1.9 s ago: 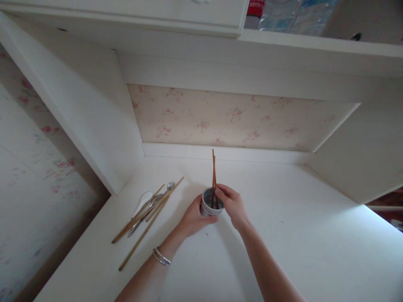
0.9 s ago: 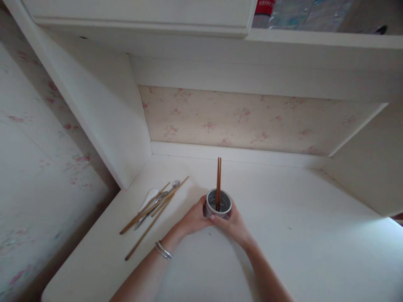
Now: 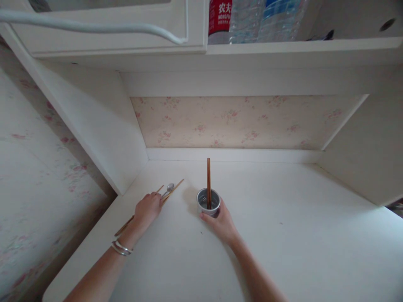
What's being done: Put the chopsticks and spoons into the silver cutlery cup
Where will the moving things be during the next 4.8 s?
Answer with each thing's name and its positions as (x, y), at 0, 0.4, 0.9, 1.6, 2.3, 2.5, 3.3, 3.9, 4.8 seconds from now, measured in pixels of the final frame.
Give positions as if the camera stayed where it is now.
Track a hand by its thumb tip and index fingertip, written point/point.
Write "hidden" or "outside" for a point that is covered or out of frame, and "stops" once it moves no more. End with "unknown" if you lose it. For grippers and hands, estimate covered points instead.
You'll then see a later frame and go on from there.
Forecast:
light wooden chopstick: (138, 216) (168, 181) (203, 175) (208, 182) stops
left hand: (162, 200)/(160, 205) (170, 165)/(170, 167) (203, 160)/(203, 163) (210, 175)/(210, 176) (215, 181)/(214, 184) (214, 182)/(215, 186) (203, 192)/(204, 183) (211, 221)/(208, 194) (210, 222)/(206, 197)
right hand: (202, 215)/(209, 194) (202, 214)/(209, 194) (201, 214)/(209, 192) (202, 215)/(210, 192) (200, 215)/(209, 193) (201, 215)/(209, 193) (200, 215)/(208, 192) (217, 216)/(225, 202) (158, 207)/(161, 209)

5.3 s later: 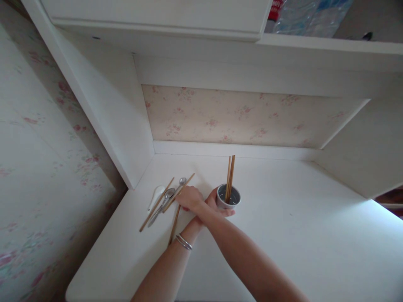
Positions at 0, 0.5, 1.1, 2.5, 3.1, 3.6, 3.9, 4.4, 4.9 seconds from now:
light wooden chopstick: (176, 217) (217, 171) (240, 174) (235, 181) (235, 181) (235, 181) (235, 181) (235, 181) hidden
light wooden chopstick: (179, 192) (179, 192) (179, 192) (179, 192) (184, 193) (204, 163) (224, 166) (230, 179) (230, 179)
right hand: (180, 197)/(182, 200) (226, 158)/(220, 158) (242, 166)/(237, 168) (226, 209)/(230, 190) (226, 208)/(230, 190) unknown

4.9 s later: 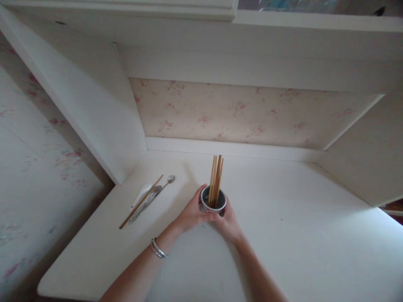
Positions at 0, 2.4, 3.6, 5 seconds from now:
light wooden chopstick: (143, 200) (217, 163) (222, 175) (221, 179)
right hand: (208, 212)/(213, 191) (208, 175)/(203, 182) (221, 188)/(221, 196) (220, 177)/(216, 183)

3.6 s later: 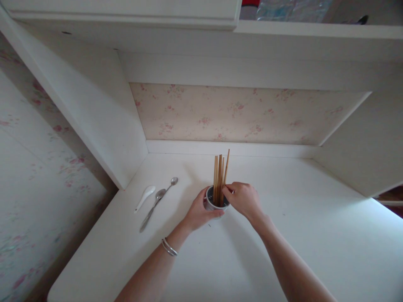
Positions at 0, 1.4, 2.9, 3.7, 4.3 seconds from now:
large metal spoon: (153, 209) (153, 209) (153, 208) (211, 173) (217, 188)
left hand: (224, 214)/(215, 188) (224, 214)/(215, 188) (158, 204)/(156, 208) (213, 171)/(210, 172) (222, 199)/(217, 184)
right hand: (226, 187)/(226, 195) (224, 177)/(221, 182) (215, 211)/(219, 191) stops

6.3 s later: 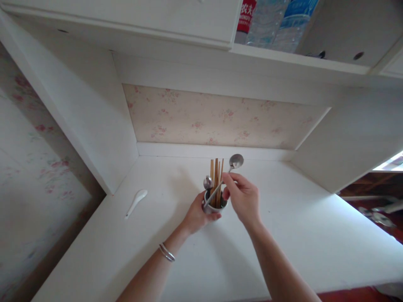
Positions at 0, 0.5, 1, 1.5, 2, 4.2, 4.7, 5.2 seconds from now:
silver cutlery cup: (216, 202) (217, 202) (217, 201) (219, 204) (220, 205) (261, 183) (264, 184) (264, 184)
long thin metal spoon: (224, 179) (227, 186) (277, 173) stops
white ceramic spoon: (137, 200) (137, 200) (137, 200) (137, 200) (139, 197) (272, 179) stops
right hand: (223, 174)/(219, 181) (227, 184)/(224, 191) (215, 208)/(221, 188) (210, 212)/(216, 194) (210, 213)/(216, 194) (253, 181)/(263, 178) (256, 185)/(265, 181) (260, 188)/(285, 179)

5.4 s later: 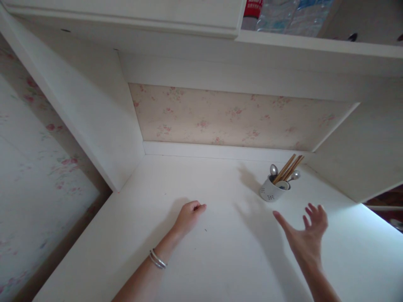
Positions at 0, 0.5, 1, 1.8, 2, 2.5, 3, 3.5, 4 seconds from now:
right hand: (274, 212)/(316, 204) (201, 200)/(204, 215) (204, 206)/(202, 210) stops

